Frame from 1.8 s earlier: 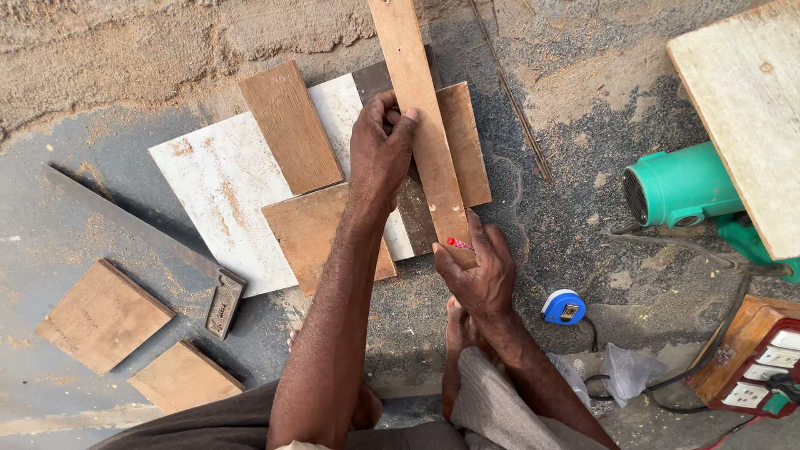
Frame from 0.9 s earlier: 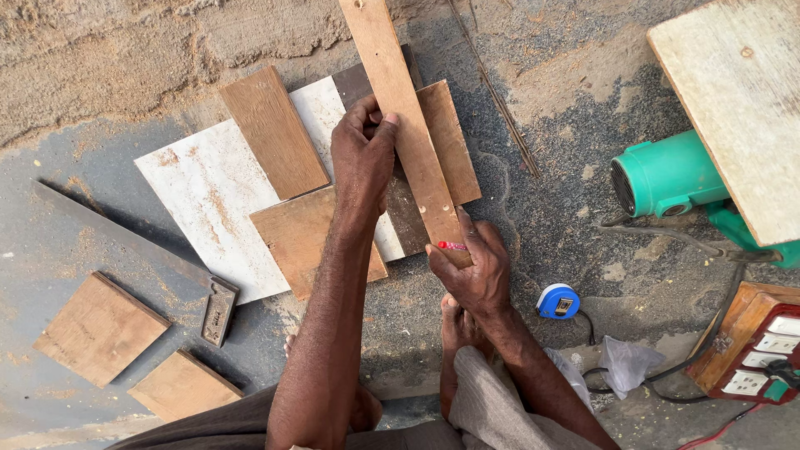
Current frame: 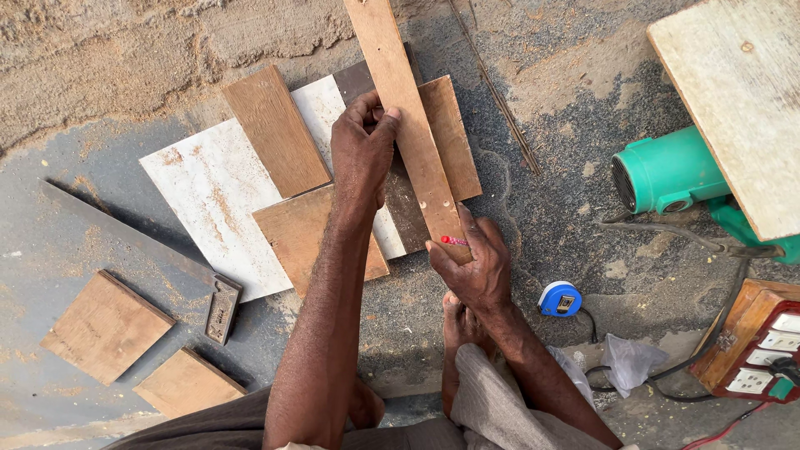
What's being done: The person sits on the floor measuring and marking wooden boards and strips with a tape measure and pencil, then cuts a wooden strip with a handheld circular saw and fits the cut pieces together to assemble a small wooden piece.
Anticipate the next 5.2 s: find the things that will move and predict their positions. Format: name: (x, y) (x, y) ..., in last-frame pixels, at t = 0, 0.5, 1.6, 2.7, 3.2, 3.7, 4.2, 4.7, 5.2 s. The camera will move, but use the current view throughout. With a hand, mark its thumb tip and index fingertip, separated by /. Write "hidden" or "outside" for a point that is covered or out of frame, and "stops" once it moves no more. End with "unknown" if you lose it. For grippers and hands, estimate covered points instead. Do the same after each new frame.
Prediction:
long wooden strip: (404, 106) (406, 107) (411, 116) (422, 153) (416, 146) (414, 157) (415, 161) (413, 160) (411, 144)
red pencil: (454, 240) (455, 239) (459, 232) (500, 247) (518, 284) stops
green circular saw with plywood base: (712, 162) (712, 162) (712, 162) (712, 162) (759, 164) (653, 224) (589, 292) (582, 289) (579, 251)
left hand: (397, 112)/(392, 94) (397, 112)/(392, 95) (396, 115)/(363, 83) (460, 218)/(421, 118) (471, 246)/(425, 122) (471, 247)/(431, 120) (470, 251)/(432, 118) stops
right hand: (428, 248)/(460, 206) (427, 249)/(460, 206) (428, 249)/(459, 209) (495, 270)/(502, 251) outside/(766, 209) (768, 290)/(795, 241) (583, 373)/(633, 304) (583, 355)/(629, 292) (580, 306)/(620, 243)

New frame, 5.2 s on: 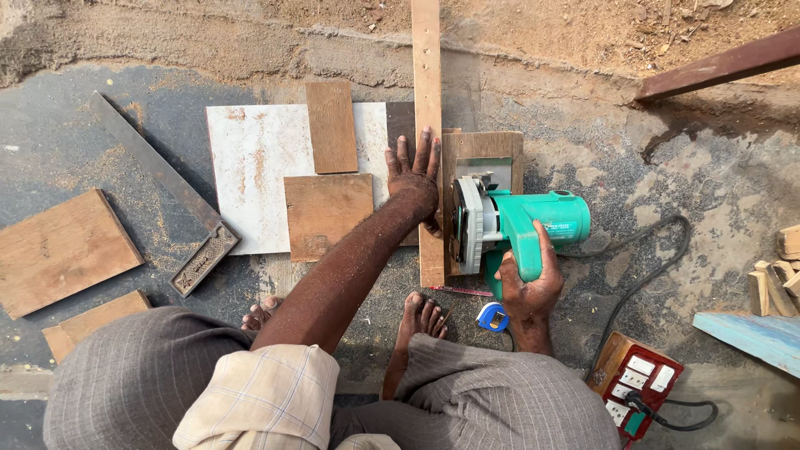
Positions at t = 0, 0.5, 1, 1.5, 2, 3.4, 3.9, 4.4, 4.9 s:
long wooden strip: (429, 135) (427, 134) (425, 135) (426, 164) (237, 124) (200, 168) stops
green circular saw with plywood base: (512, 219) (511, 158) (535, 99) (593, 212) (614, 235) (604, 241) stops
small rectangular plywood piece: (446, 167) (446, 167) (446, 167) (446, 167) (446, 167) (404, 185) (400, 188) (399, 186) (408, 183)
small rectangular plywood piece: (331, 126) (331, 126) (331, 126) (331, 126) (331, 126) (383, 201) (380, 202) (381, 201) (394, 200)
left hand: (435, 238)/(433, 141) (438, 237)/(435, 140) (436, 237)/(434, 140) (442, 189)/(428, 141) (271, 160)/(253, 115) (376, 179)/(357, 154) (371, 184)/(363, 165) (368, 178)/(364, 171) (372, 173)/(371, 172)
right hand: (508, 258)/(534, 220) (510, 185)/(535, 147) (551, 111)/(583, 74) (640, 254)/(630, 243) (640, 268)/(622, 264) (391, 234)/(430, 174) (394, 234)/(427, 175) (399, 233)/(424, 172) (413, 230)/(433, 168)

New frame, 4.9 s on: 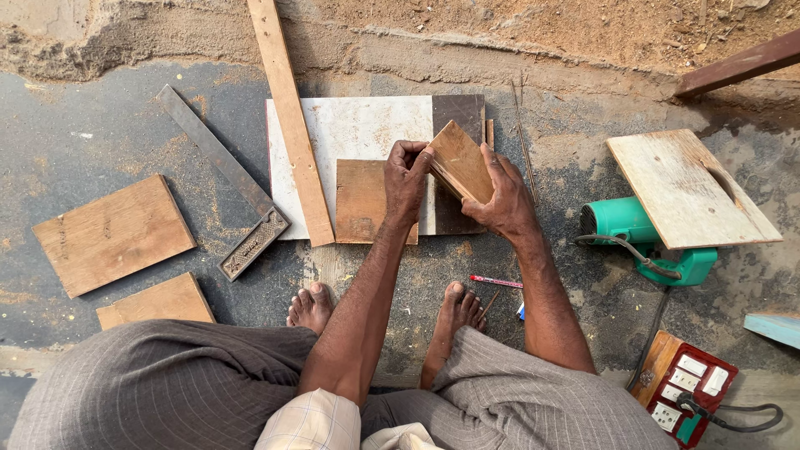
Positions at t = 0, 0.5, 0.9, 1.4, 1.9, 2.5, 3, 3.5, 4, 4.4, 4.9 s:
small rectangular plywood piece: (461, 161) (463, 163) (464, 163) (464, 166) (467, 166) (468, 160) (470, 159) (467, 156) (473, 158) (470, 163) (408, 155)
small rectangular plywood piece: (446, 179) (447, 180) (448, 181) (449, 182) (451, 182) (449, 175) (453, 173) (449, 169) (450, 170) (449, 174) (387, 174)
left hand: (429, 149)/(426, 150) (430, 149)/(428, 153) (431, 150)/(428, 154) (430, 151)/(427, 148) (433, 151)/(429, 139) (454, 187)/(428, 136) (486, 222)/(451, 144) (480, 224)/(456, 140) (462, 203)/(446, 127) (442, 138)/(439, 142) (375, 158)/(346, 111)
right hand: (467, 206)/(488, 144) (457, 208)/(490, 148) (460, 206)/(490, 152) (465, 208)/(491, 152) (466, 207)/(498, 149) (462, 199)/(495, 154) (463, 198)/(497, 155) (457, 194)/(494, 154) (455, 189)/(498, 156) (458, 199)/(497, 159) (402, 202)/(435, 151)

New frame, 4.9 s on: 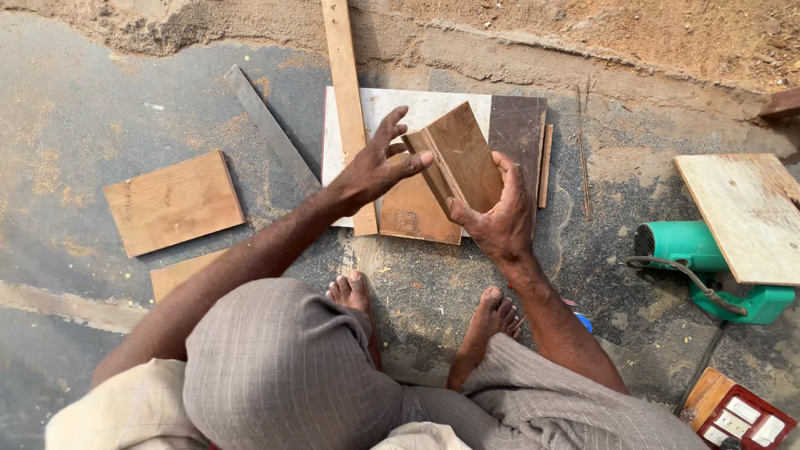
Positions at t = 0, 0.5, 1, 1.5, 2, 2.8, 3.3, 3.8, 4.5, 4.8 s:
small rectangular plywood piece: (462, 157) (415, 192) (410, 202) (408, 199) (438, 212) (534, 280) (507, 276) (483, 273) (481, 394) outside
small rectangular plywood piece: (435, 175) (397, 213) (398, 223) (398, 223) (420, 230) (513, 272) (485, 273) (460, 274) (456, 408) outside
left hand: (431, 158)/(404, 108) (385, 225)/(390, 122) (380, 241)/(392, 135) (378, 236)/(388, 138) (398, 250)/(438, 176) (499, 347)/(490, 338) (434, 368)/(437, 382) (424, 379)/(429, 385) outside/(477, 417) outside
right hand: (450, 205)/(491, 157) (420, 244)/(447, 176) (421, 257)/(449, 177) (428, 257)/(461, 188) (438, 267)/(479, 217) outside outside outside outside outside

